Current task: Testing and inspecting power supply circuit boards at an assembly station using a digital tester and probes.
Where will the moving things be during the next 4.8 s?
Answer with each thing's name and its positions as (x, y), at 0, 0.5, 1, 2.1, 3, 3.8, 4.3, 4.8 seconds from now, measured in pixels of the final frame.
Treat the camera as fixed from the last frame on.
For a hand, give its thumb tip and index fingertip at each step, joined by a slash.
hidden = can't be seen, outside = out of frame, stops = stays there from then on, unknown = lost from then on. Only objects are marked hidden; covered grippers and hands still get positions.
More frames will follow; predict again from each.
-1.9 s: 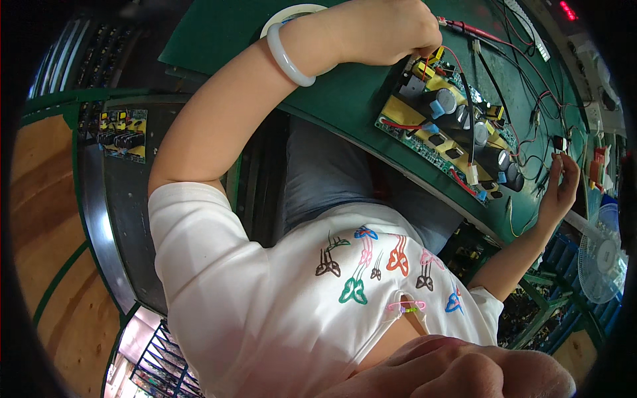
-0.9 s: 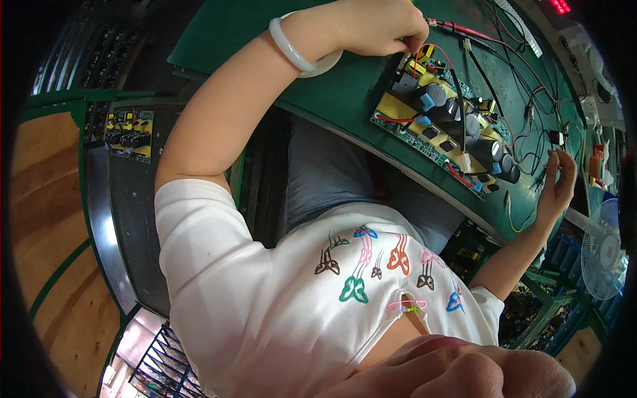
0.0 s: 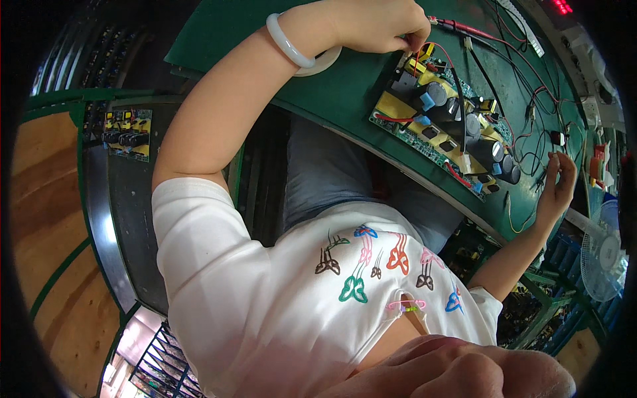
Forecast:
test power cable with white connector: hidden hidden hidden (521, 143) (501, 130) (505, 130) (505, 150) (512, 171)
left hand: (407, 47)/(413, 49) (403, 42)/(406, 47) (404, 47)/(411, 52) (498, 125)/(507, 117) (489, 117)/(487, 109) (489, 121)/(489, 112) (488, 135)/(502, 128) (458, 236)/(480, 239)
right hand: (554, 160)/(557, 152) (553, 159)/(557, 151) (553, 160)/(556, 152) (517, 148)/(531, 141) (500, 132)/(511, 126) (493, 161)/(505, 153) (543, 171)/(550, 164) (547, 121)/(550, 118)

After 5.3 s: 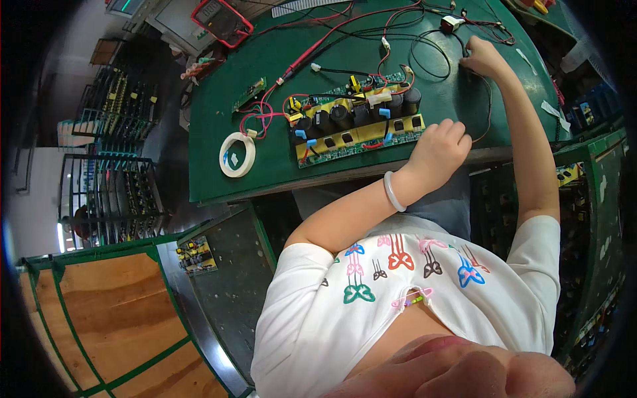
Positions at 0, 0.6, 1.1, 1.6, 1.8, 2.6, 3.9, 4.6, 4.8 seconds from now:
oscilloscope probe with yellow ground lead: (465, 54) (475, 74) (374, 160) (370, 161) (370, 162) (367, 164) (375, 165) (397, 142) (377, 54)
left hand: (455, 151)/(463, 138) (381, 208)/(384, 200) (313, 175)/(306, 174) (322, 173)/(321, 168) (322, 175)/(322, 169) (323, 181)/(327, 167) (316, 175)/(323, 165) (322, 173)/(326, 164) (317, 175)/(323, 165)
right hand: (459, 57)/(469, 49) (488, 65)/(471, 61) (363, 165)/(361, 154) (359, 162)/(357, 153) (359, 163)/(356, 154) (360, 165)/(356, 157) (370, 164)/(366, 155) (387, 136)/(385, 130) (366, 65)/(368, 66)

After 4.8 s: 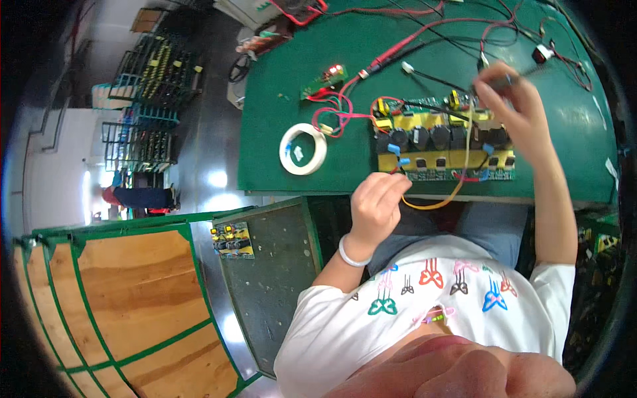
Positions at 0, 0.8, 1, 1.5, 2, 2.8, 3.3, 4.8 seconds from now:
oscilloscope probe with yellow ground lead: (500, 84) (449, 71) (447, 72) (446, 69) (446, 66) (434, 75) (439, 77) (564, 88)
left hand: (396, 192)/(406, 183) (401, 197)/(411, 187) (401, 197)/(410, 186) (399, 197)/(411, 186) (403, 198)/(413, 187) (401, 197)/(413, 186) (402, 197)/(413, 185) (510, 212)/(523, 204)
right hand: (481, 89)/(481, 90) (441, 88)/(449, 87) (441, 89)/(447, 87) (441, 86)/(448, 86) (441, 84)/(444, 83) (430, 86)/(425, 91) (432, 91)/(430, 97) (528, 50)/(539, 48)

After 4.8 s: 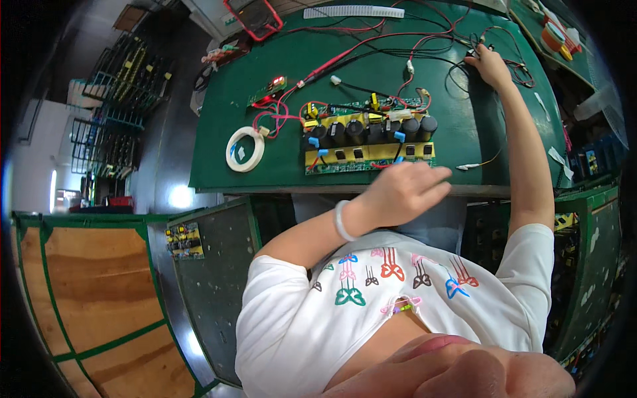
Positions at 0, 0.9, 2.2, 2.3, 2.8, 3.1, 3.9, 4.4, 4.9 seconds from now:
power supply circuit board: (369, 135) (369, 135) (369, 135) (365, 134) (368, 136) (314, 147) hidden (601, 311) (599, 303)
test power cable with white connector: (404, 113) (404, 113) (427, 105) (427, 108) (426, 117) (425, 123) stops
pink test wires with small plug: (280, 116) (278, 114) (264, 117) (270, 118) stops
left hand: (431, 194)/(443, 184) (310, 111)/(313, 106) (284, 137)/(291, 126) (283, 137)/(288, 126) (282, 139)/(286, 129) (278, 149)/(274, 134) (277, 137)/(283, 130) (277, 139)/(283, 132) (277, 142)/(283, 135)
right hand: (466, 57)/(478, 54) (444, 92)/(428, 87) (421, 107)/(408, 82) (403, 134)/(392, 109) (396, 139)/(402, 114) (367, 163)/(378, 134) unknown

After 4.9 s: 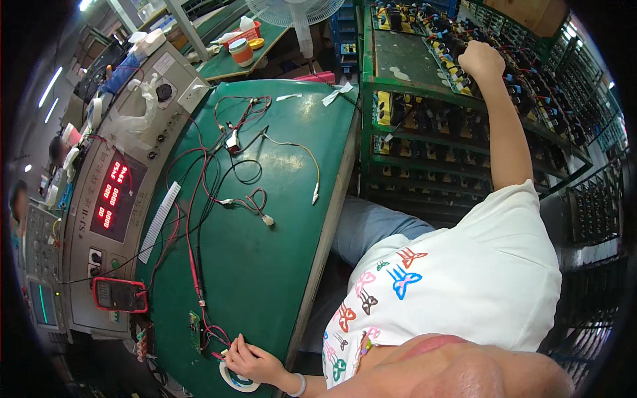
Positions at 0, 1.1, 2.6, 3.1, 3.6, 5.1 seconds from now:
power supply circuit board: outside outside outside (265, 302) (281, 308) (277, 292)
left hand: (243, 345)/(239, 338) (268, 391)/(251, 392) outside (306, 347)/(292, 328) (333, 338)/(299, 320) (274, 336)/(258, 330)
right hand: (469, 58)/(472, 58) (288, 201)/(284, 201) (294, 235)/(290, 236) (317, 217)/(315, 215) (319, 236)/(314, 234) (316, 264)/(296, 261)

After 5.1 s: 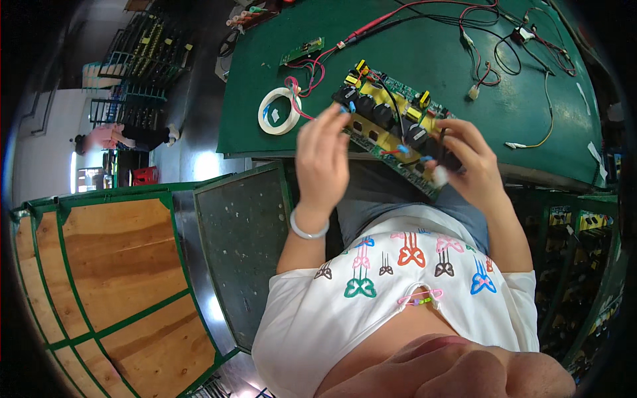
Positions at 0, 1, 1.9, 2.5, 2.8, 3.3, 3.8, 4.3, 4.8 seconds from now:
power supply circuit board: (398, 124) (384, 108) stops
test power cable with white connector: (474, 93) hidden hidden hidden hidden hidden hidden hidden (453, 60)
left hand: (345, 137)/(346, 117) (336, 83)/(335, 82) (334, 58)/(335, 67) (351, 79)/(347, 76) (367, 83)/(362, 80) (374, 82)/(369, 80) (375, 82)/(370, 79) (369, 87)/(368, 83) (366, 57)/(355, 60)
right hand: (444, 163)/(444, 140) (436, 100)/(421, 76) (395, 73)/(389, 62) (411, 52)/(409, 57) (417, 45)/(413, 51) (420, 46)/(415, 51) (419, 49)/(414, 54) (425, 39)/(417, 33) (449, 78)/(451, 62)

